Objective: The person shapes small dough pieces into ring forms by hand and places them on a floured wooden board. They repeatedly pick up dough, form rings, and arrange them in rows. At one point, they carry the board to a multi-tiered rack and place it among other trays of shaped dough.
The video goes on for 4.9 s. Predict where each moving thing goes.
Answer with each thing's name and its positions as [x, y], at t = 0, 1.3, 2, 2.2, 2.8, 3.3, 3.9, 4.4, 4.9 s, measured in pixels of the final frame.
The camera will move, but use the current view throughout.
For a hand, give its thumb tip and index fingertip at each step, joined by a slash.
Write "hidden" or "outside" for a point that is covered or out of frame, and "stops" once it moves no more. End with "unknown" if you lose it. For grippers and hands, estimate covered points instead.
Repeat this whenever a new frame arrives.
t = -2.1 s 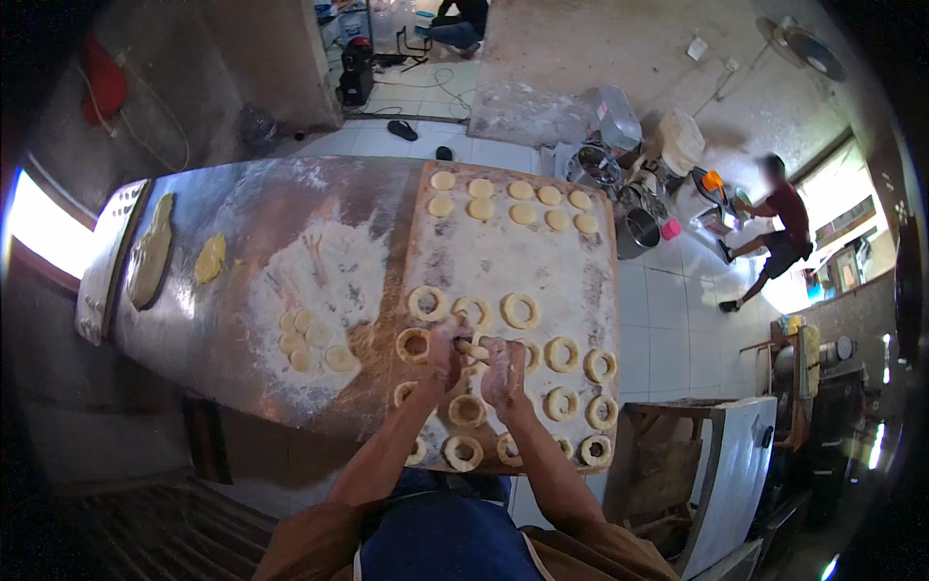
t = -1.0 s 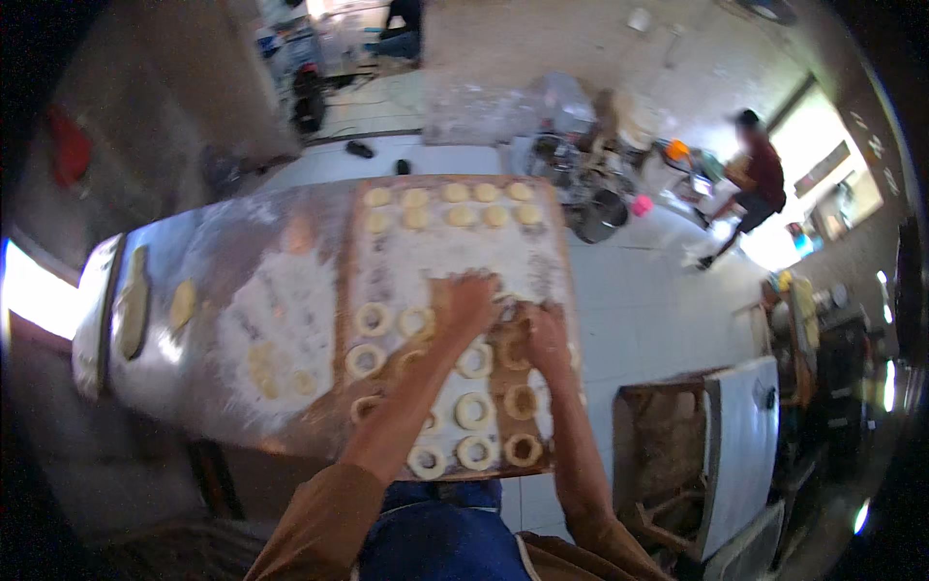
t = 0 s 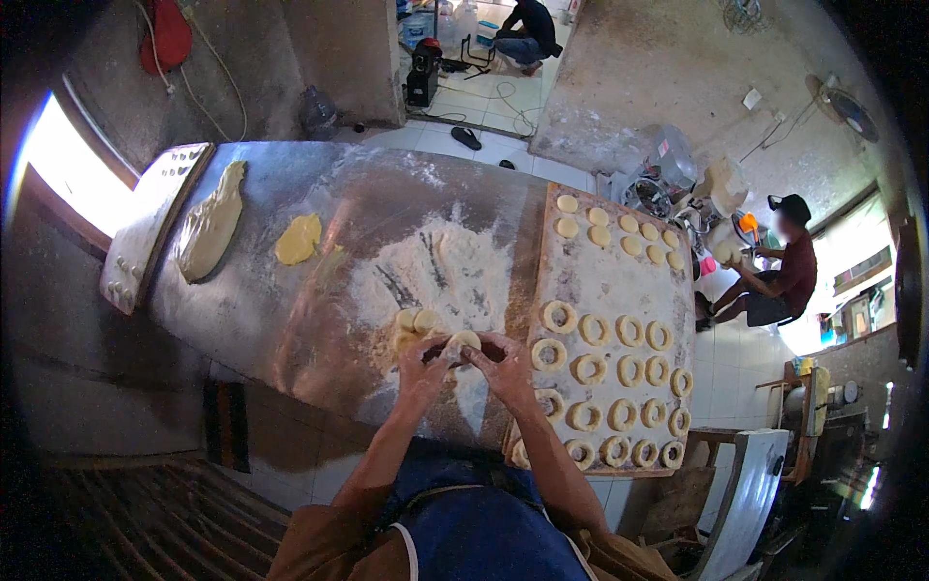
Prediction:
small dough piece: [463, 344] [487, 362] [584, 375] [624, 370] [690, 352] [680, 345] stops
small dough piece: [420, 362] [420, 362] [420, 362] [420, 362] [420, 362] [420, 362] [397, 363] [461, 347] [445, 356]
left hand: [451, 349]/[448, 342] [470, 334]/[480, 344] [559, 349]/[573, 344] [605, 337]/[609, 341] [684, 321]/[675, 331] [672, 339]/[668, 322] [413, 347]/[393, 339] [449, 357]/[443, 339] [443, 359]/[441, 349]
right hand: [467, 351]/[470, 338] [507, 344]/[488, 351] [599, 362]/[580, 370] [638, 362]/[619, 364] [694, 353]/[690, 352] [679, 360]/[683, 351] [681, 369]/[682, 354] [463, 358]/[466, 343] [454, 366]/[466, 327]

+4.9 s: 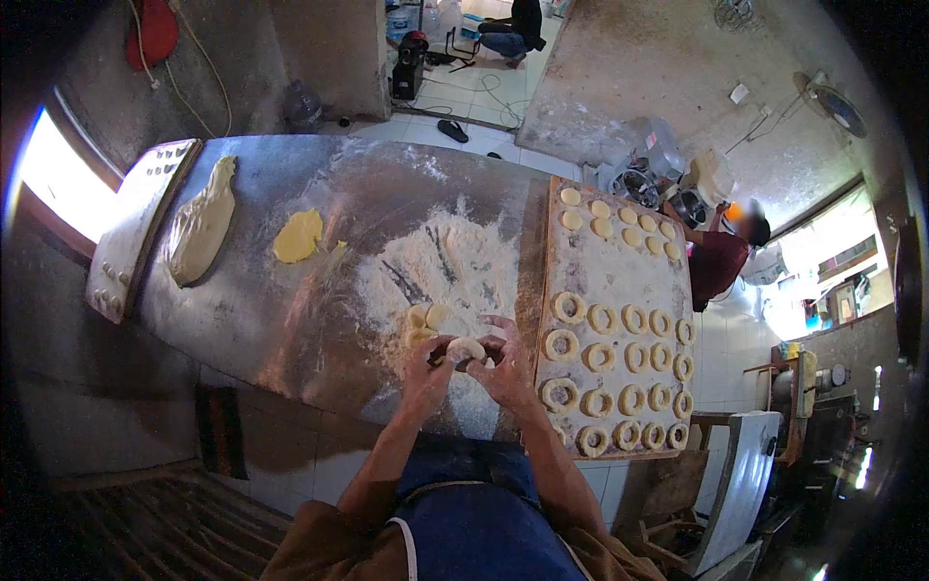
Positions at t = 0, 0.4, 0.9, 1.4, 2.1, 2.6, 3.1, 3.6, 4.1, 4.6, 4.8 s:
small dough piece: [464, 350] [477, 350] [540, 355] [583, 358] [612, 352] [615, 313] [569, 272] stops
small dough piece: [601, 228] [601, 228] [601, 228] [601, 228] [601, 228] [601, 228] [601, 228] [598, 230] [591, 292] [474, 297] [472, 310]
small dough piece: [570, 219] [570, 219] [570, 219] [570, 219] [570, 219] [570, 219] [570, 219] [570, 219] [556, 240] [436, 297] [435, 294]
left hand: [459, 353]/[456, 343] [452, 350]/[457, 335] [515, 332]/[520, 343] [532, 337]/[545, 335] [580, 332]/[584, 341] [561, 290]/[574, 299] [541, 265]/[527, 253] [549, 270]/[541, 251] [554, 248]/[543, 229] [462, 316]/[447, 297] [466, 319]/[462, 305]
right hand: [472, 359]/[482, 320] [498, 334]/[498, 334] [545, 335]/[525, 344] [596, 349]/[576, 361] [598, 347]/[590, 357] [600, 303]/[587, 314] [586, 278]/[604, 254] [590, 230]/[596, 227] [579, 293]/[576, 283] [483, 299]/[488, 283] [477, 315]/[494, 292]

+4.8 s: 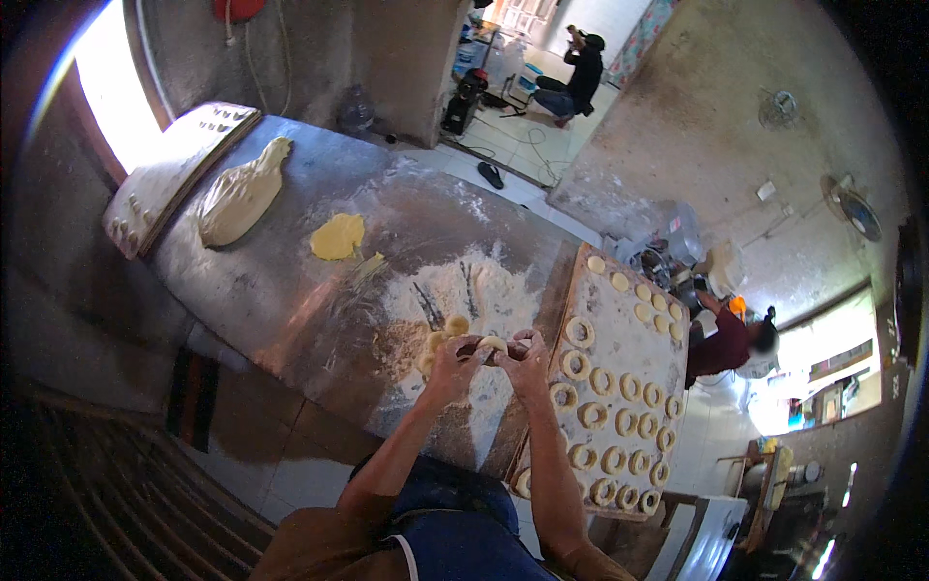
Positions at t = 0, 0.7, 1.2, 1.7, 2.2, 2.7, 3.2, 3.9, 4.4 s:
small dough piece: [491, 347] [497, 371] [509, 376] [549, 381] [591, 382] [622, 341] [606, 343] stops
small dough piece: [643, 312] [643, 312] [643, 312] [643, 312] [643, 312] [643, 312] [633, 311] [484, 356] [479, 370]
left hand: [482, 354]/[480, 341] [476, 361]/[473, 349] [491, 347]/[496, 358] [537, 360]/[542, 367] [574, 354]/[580, 363] [601, 332]/[597, 316] [600, 362]/[601, 349] [445, 378]/[444, 371] [473, 373]/[469, 360]
right hand: [493, 353]/[512, 336] [533, 349]/[501, 365] [538, 362]/[513, 367] [560, 367]/[546, 381] [596, 372]/[577, 375] [620, 348]/[624, 338] [630, 315]/[638, 304] [487, 350]/[494, 340] [480, 376]/[495, 359]

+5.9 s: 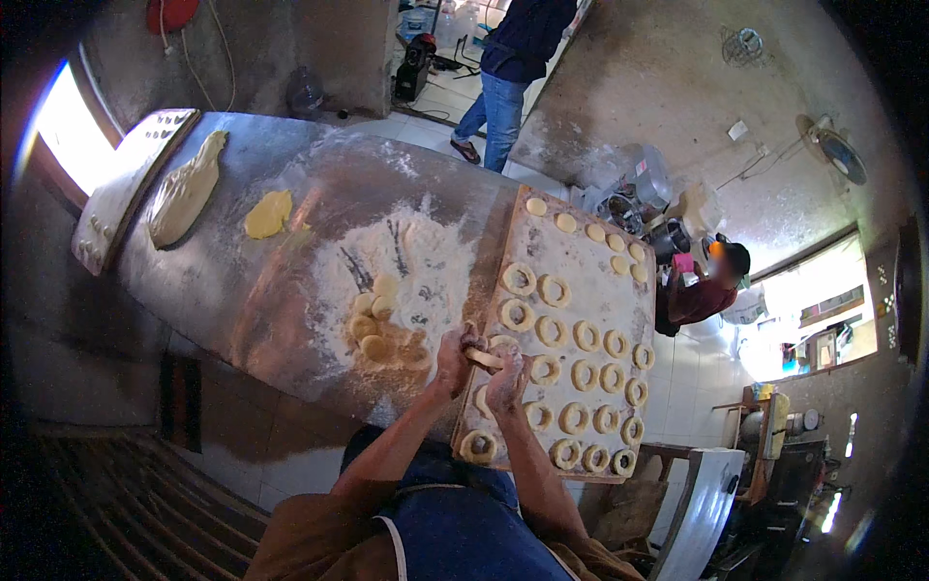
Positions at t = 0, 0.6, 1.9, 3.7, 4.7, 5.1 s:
small dough piece: [483, 357] [559, 341] [591, 303] stops
small dough piece: [620, 264] [620, 264] [492, 275] [454, 336] [609, 326] [620, 312]
left hand: [457, 324]/[475, 326] [541, 316]/[547, 321] [424, 346]/[418, 341] [436, 310]/[450, 325] [602, 299]/[600, 309] [606, 300]/[602, 285]
right hand: [517, 345]/[494, 354] [584, 333]/[556, 341] [486, 284]/[492, 271] [475, 321]/[459, 324] [623, 318]/[599, 322] [626, 327]/[642, 314]

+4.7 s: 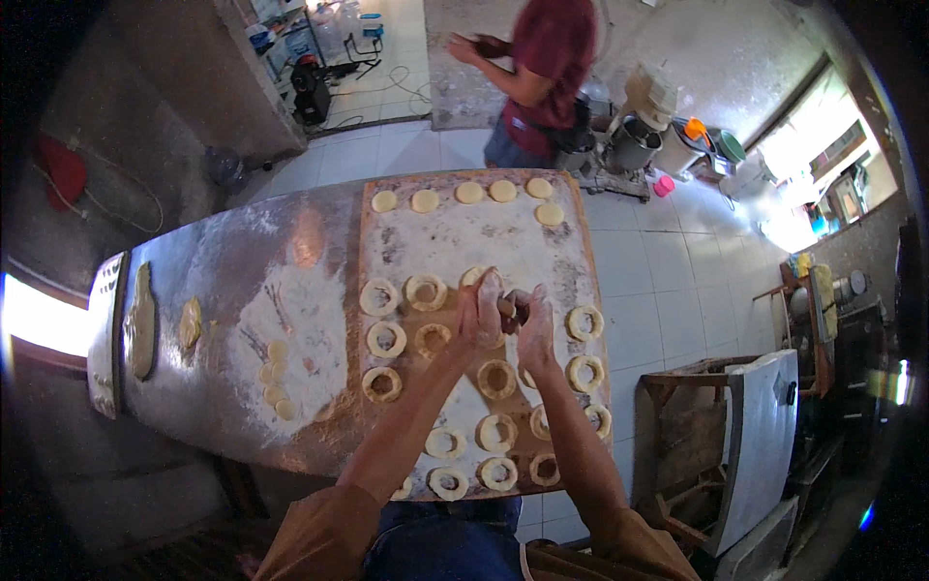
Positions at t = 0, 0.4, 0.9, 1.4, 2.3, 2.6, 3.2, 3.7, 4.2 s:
small dough piece: [508, 306] [530, 277] stops
small dough piece: [285, 410] [285, 410] [288, 408] [292, 407] [290, 421] [309, 412] [375, 407] [407, 419] [484, 388]
left hand: [485, 277]/[494, 287] [515, 264]/[504, 248] [320, 382]/[302, 370] [306, 416]/[292, 393] [293, 419]/[290, 401] [301, 418]/[294, 400] [359, 386]/[372, 387] [389, 380]/[402, 384] [454, 353]/[473, 357]
right hand: [527, 288]/[498, 304] [550, 290]/[566, 265] [533, 366]/[532, 349] [314, 420]/[310, 405] [298, 432]/[298, 399] [332, 382]/[337, 395] [374, 392]/[384, 406] [399, 421]/[406, 410] [484, 393]/[491, 395]

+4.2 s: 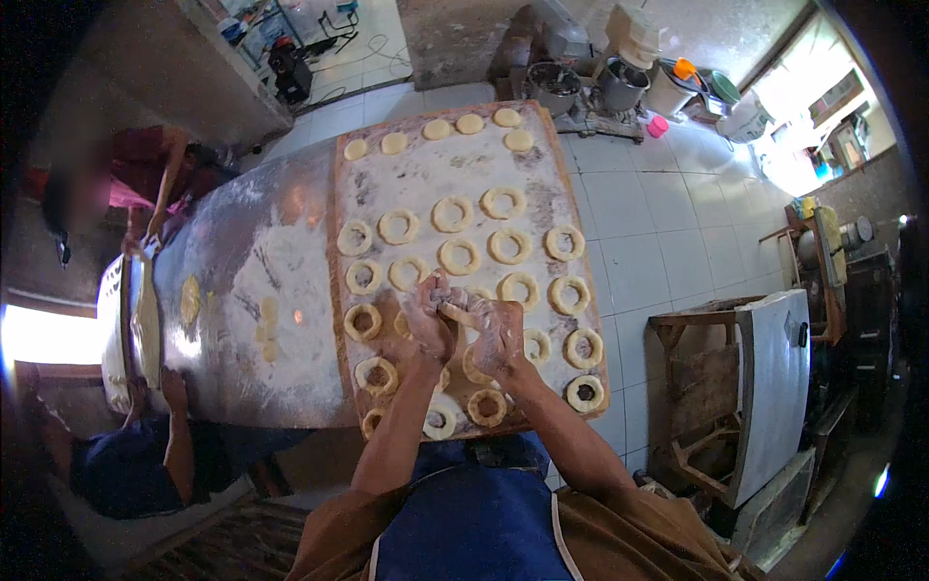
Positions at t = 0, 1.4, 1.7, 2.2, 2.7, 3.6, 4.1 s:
small dough piece: [460, 314] [548, 196] stops
small dough piece: [518, 139] [521, 146] [441, 179] [305, 335] [277, 371] [304, 355] [344, 324]
left hand: [429, 282]/[450, 285] [419, 244]/[408, 240] [281, 391]/[279, 389] [289, 368]/[282, 361] [287, 363]/[280, 353] [292, 335]/[301, 344] [323, 302]/[344, 297]
right hand: [460, 319]/[469, 322] [525, 154]/[525, 144] [446, 188]/[443, 172] [319, 329]/[318, 314] [294, 377]/[289, 347] [325, 325]/[334, 339] [352, 313]/[359, 309]

